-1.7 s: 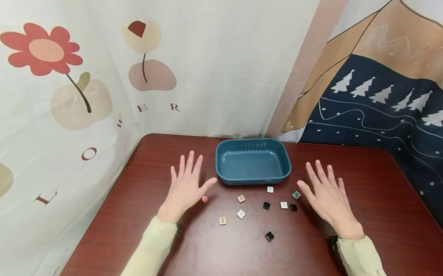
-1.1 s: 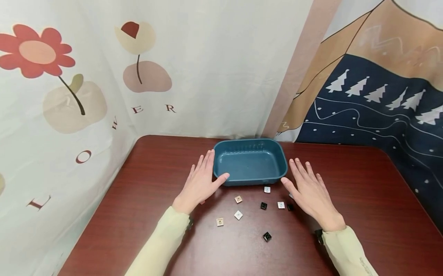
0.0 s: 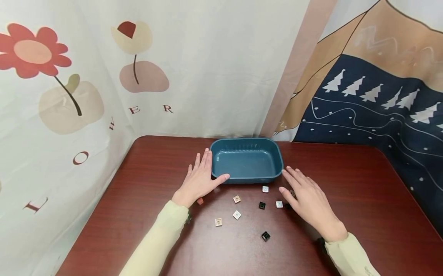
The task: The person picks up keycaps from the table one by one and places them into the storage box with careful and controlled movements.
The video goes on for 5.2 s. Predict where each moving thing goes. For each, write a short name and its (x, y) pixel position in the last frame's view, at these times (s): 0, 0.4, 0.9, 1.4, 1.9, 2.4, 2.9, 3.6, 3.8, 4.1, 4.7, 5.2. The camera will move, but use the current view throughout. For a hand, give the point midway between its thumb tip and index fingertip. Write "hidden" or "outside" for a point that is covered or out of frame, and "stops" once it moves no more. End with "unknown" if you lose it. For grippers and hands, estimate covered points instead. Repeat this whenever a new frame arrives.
pale blue-white keycap: (265, 189) (265, 189) hidden hidden hidden (277, 184) (275, 174) (270, 164) (267, 164) (264, 164) (260, 169) (260, 172)
right hand: (276, 181) (266, 190) (255, 196) (260, 196) (262, 198) (270, 186) (267, 175) (261, 164) (260, 164) (256, 164) (253, 165) (262, 162)

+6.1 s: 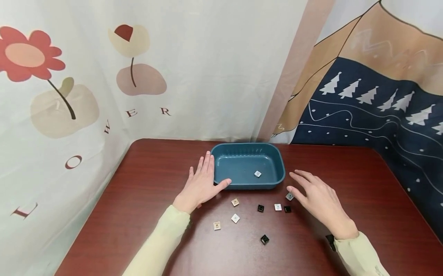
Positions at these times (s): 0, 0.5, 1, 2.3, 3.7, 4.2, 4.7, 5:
translucent gray keycap: (289, 196) (289, 196) (289, 196) (292, 197) (296, 179) (286, 171) (275, 168) (267, 170)
right hand: (284, 182) (282, 191) (279, 195) (284, 199) (289, 180) (278, 173) (267, 169) (258, 171)

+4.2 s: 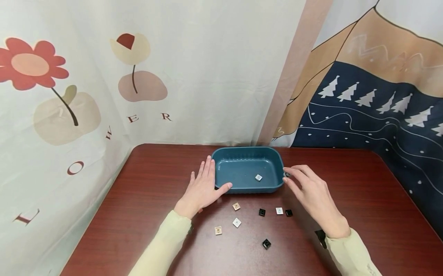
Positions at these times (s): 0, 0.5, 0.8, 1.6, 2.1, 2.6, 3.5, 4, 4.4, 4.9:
translucent gray keycap: (287, 174) (275, 171) (267, 173) (255, 174) (254, 176) (253, 184) stops
right hand: (279, 176) (267, 173) (259, 175) (246, 176) (245, 177) (246, 175) (263, 179) (275, 190) (278, 199) (277, 209)

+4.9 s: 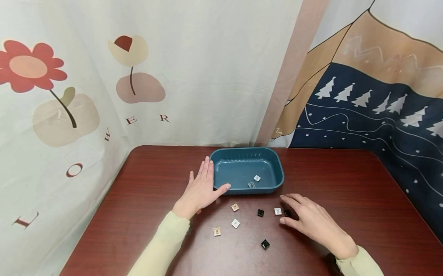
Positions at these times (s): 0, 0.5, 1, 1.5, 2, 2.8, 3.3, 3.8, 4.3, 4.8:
black keycap: (287, 213) (287, 213) (288, 214) (288, 214) (292, 208) (294, 193) (290, 185) (284, 179) (276, 175) (270, 172)
right hand: (275, 210) (276, 216) (278, 217) (279, 217) (284, 210) (286, 195) (282, 186) (276, 180) (268, 175) (261, 173)

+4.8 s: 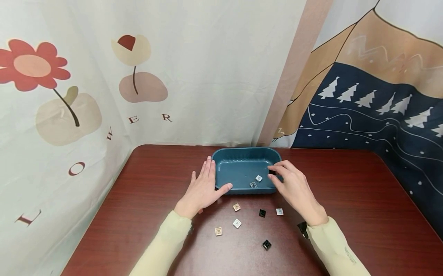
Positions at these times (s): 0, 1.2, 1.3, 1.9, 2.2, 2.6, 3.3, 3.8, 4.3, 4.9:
black keycap: (272, 172) (265, 176) (265, 176) (259, 185) stops
right hand: (263, 173) (256, 176) (256, 177) (256, 176) (260, 181) (266, 190) (266, 212) (264, 220) (268, 221) (274, 222)

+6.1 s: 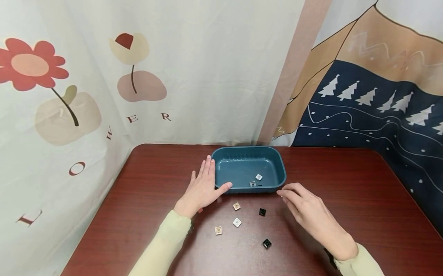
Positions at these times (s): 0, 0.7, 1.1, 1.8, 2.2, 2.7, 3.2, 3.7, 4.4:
white keycap: (280, 195) (275, 184) (271, 175) (264, 171) (263, 172) (262, 175) (262, 177) (262, 181) (262, 181)
right hand: (275, 199) (269, 186) (263, 178) (256, 173) (255, 173) (255, 176) (256, 178) (254, 175) (255, 185)

